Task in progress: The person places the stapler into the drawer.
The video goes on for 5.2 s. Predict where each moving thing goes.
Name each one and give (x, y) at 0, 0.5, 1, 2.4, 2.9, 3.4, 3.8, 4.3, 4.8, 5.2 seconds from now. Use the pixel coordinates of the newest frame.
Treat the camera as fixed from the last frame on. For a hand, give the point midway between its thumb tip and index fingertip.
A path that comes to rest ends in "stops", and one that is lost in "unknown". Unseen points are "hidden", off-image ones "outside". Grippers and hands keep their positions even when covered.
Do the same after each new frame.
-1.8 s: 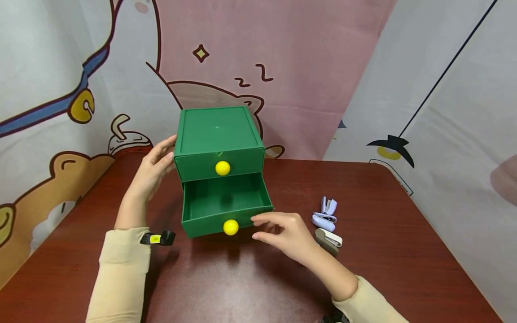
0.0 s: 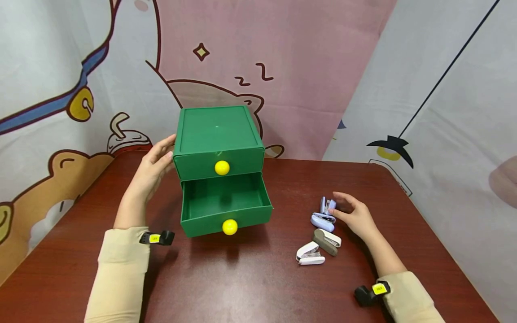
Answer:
small lavender stapler: (328, 205) (328, 206) (327, 207) (312, 189) (281, 185) (255, 187) (253, 191) (237, 203) stops
right hand: (337, 202) (333, 204) (332, 208) (317, 191) (285, 187) (258, 188) (258, 189) (272, 188) (297, 198) (312, 207)

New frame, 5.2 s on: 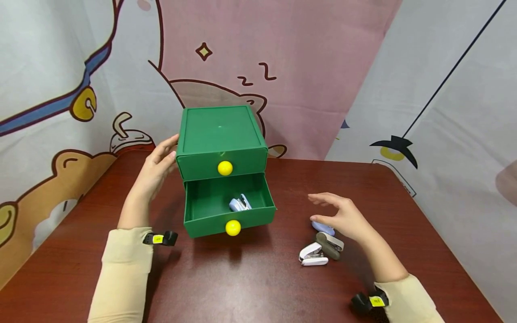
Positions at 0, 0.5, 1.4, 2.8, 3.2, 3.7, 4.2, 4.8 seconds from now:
small lavender stapler: (323, 228) (323, 228) (325, 224) (292, 194) (273, 189) (259, 186) (263, 200) (263, 200)
right hand: (316, 208) (328, 219) (330, 226) (300, 195) (279, 189) (264, 186) (263, 188) (282, 201)

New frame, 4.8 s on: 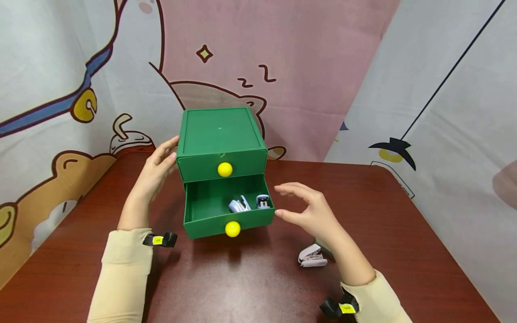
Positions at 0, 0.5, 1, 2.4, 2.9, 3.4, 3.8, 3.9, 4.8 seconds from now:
small white stapler: (312, 257) (312, 257) (312, 257) (311, 253) (308, 238) (291, 222) (272, 210) (269, 209) (229, 198)
right hand: (281, 202) (296, 220) (307, 241) (309, 256) (304, 241) (290, 225) (272, 213) (268, 211) (226, 198)

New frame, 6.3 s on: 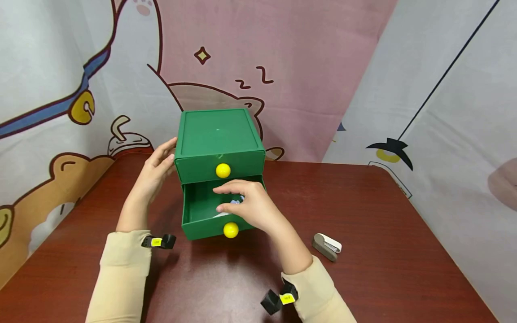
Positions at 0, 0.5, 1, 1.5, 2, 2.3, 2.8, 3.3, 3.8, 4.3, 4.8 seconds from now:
gray and white stapler: (327, 247) (327, 247) (327, 247) (327, 247) (327, 247) (327, 247) (328, 244) (327, 244) (324, 238) (320, 225) (304, 212)
right hand: (221, 201) (234, 207) (263, 221) (292, 225) (318, 229) (325, 238) (330, 245) (330, 244) (327, 239) (324, 226) (310, 213)

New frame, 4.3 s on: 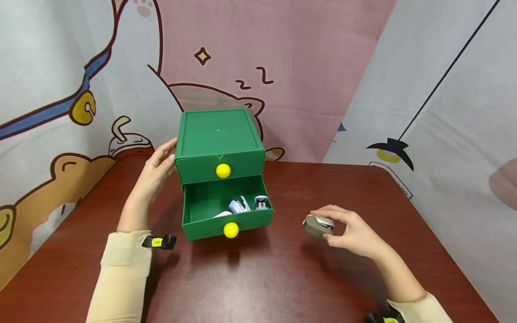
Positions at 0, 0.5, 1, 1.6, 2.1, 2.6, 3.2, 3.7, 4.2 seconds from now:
gray and white stapler: (319, 225) (304, 212) (280, 205) (246, 201) (229, 218) (217, 256) (225, 276) (227, 276) (229, 275)
right hand: (324, 226) (310, 213) (286, 206) (250, 203) (233, 220) (222, 260) (229, 281) (232, 281) (231, 276)

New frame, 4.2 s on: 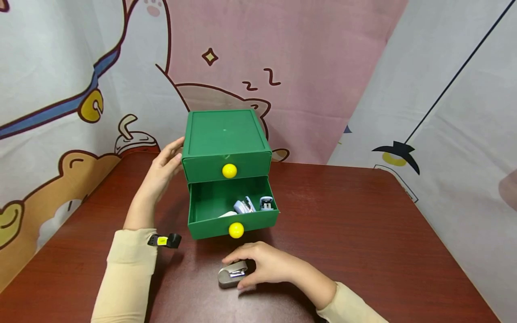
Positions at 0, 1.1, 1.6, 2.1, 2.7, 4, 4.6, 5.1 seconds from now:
green drawer with yellow knob: (232, 216) (229, 212) (228, 197) (227, 190) stops
green drawer with yellow knob: hidden hidden (226, 212) (226, 212) (227, 208) (228, 217) (231, 225) (231, 225)
right hand: (236, 277) (236, 227) (234, 206) (233, 195) (240, 204) (235, 226) (239, 240) (241, 263)

